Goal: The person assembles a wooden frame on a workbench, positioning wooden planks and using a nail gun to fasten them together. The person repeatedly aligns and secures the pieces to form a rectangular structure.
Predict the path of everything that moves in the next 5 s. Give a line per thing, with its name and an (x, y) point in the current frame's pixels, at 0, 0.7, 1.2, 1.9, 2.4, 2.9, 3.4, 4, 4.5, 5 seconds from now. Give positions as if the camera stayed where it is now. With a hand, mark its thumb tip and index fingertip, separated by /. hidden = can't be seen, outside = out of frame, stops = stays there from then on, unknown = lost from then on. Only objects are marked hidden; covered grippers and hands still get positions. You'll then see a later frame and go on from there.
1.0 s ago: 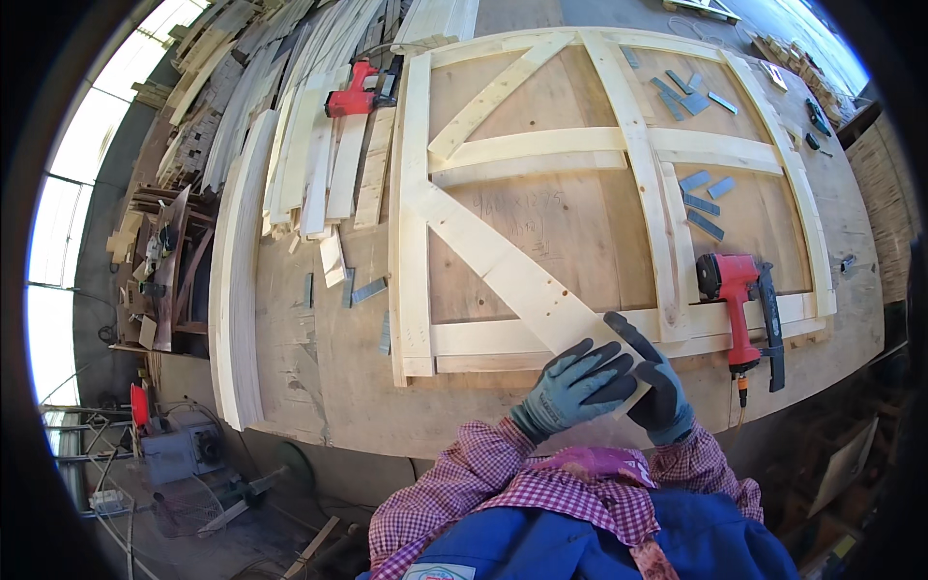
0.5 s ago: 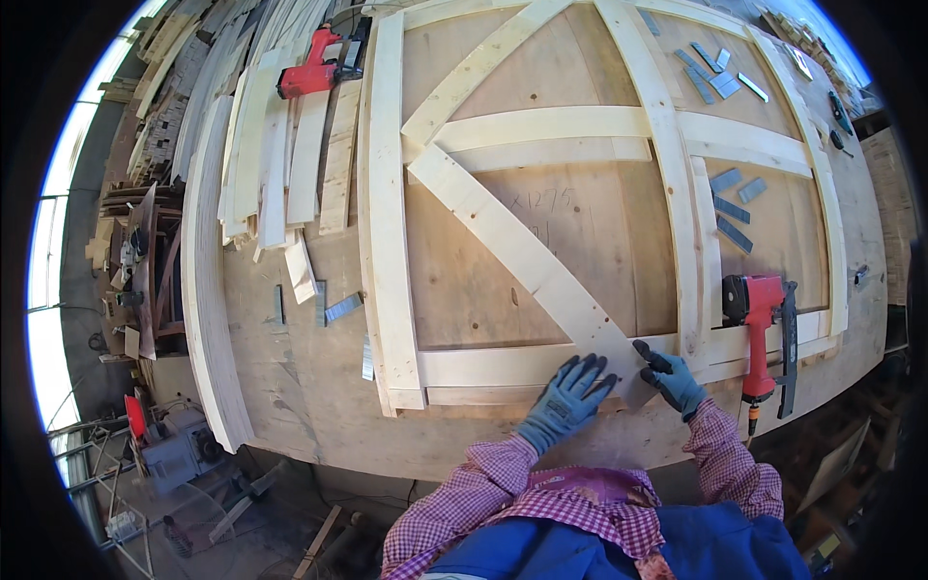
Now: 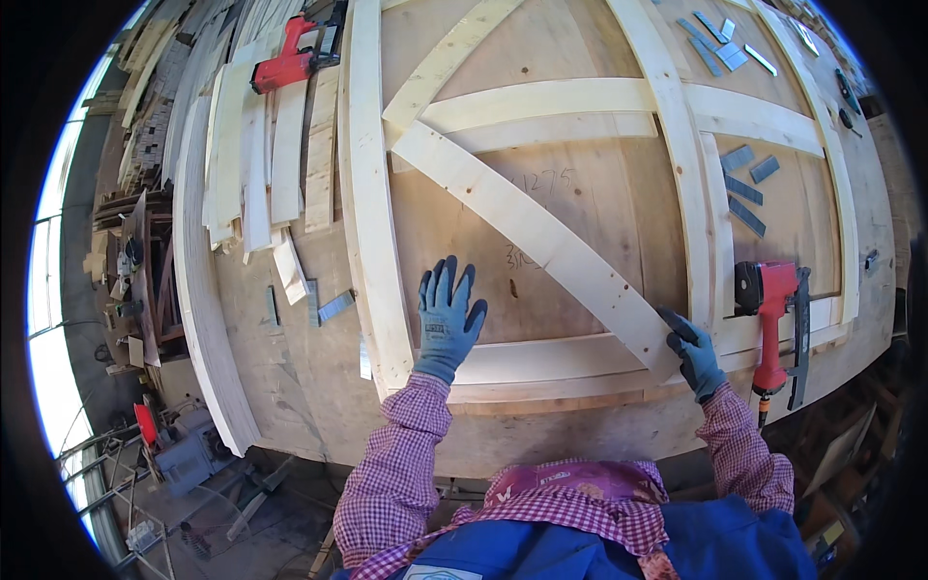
pale wooden plank with dark knots: (534, 232) (550, 242) (522, 218) (509, 209) (489, 194) (477, 188) stops
pale wooden plank: (457, 46) (457, 46) (457, 46) (457, 46) (458, 26) (462, 25) (474, 25) (455, 15) (451, 25) (453, 24)
left hand: (480, 302)/(471, 265) (471, 299)/(464, 264) (408, 239)/(385, 209) (419, 181)/(405, 150) stops
right hand: (668, 338)/(663, 312) (664, 321)/(668, 286) (618, 334)/(646, 281) (626, 346)/(650, 293) (444, 92)/(422, 81) (440, 82)/(436, 74) (428, 67)/(424, 64) (424, 58)/(411, 53) stops

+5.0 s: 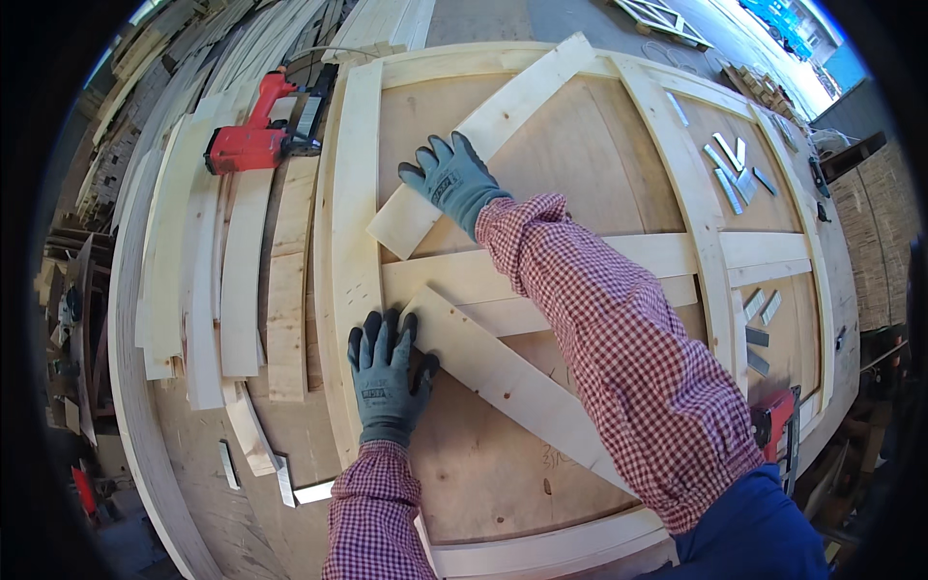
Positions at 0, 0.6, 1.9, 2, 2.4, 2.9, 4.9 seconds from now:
pale wooden plank with dark knots: (522, 393) (522, 393) (522, 393) (522, 393) (522, 393) (511, 384) (582, 447)
pale wooden plank: (483, 132) (505, 144) (500, 156) (498, 157) (499, 158) (485, 177) (485, 177)
left hand: (428, 360)/(411, 316) (423, 361)/(406, 318) (430, 358)/(412, 314) (430, 357)/(411, 315) (432, 355)/(413, 312) (399, 352)/(370, 307) (389, 363)/(383, 321)
right hand: (428, 181)/(409, 165) (444, 221)/(415, 196) (459, 232)/(423, 189) (457, 234)/(423, 189) (458, 228)/(420, 189) (498, 400)/(492, 332) (666, 520)/(685, 487)

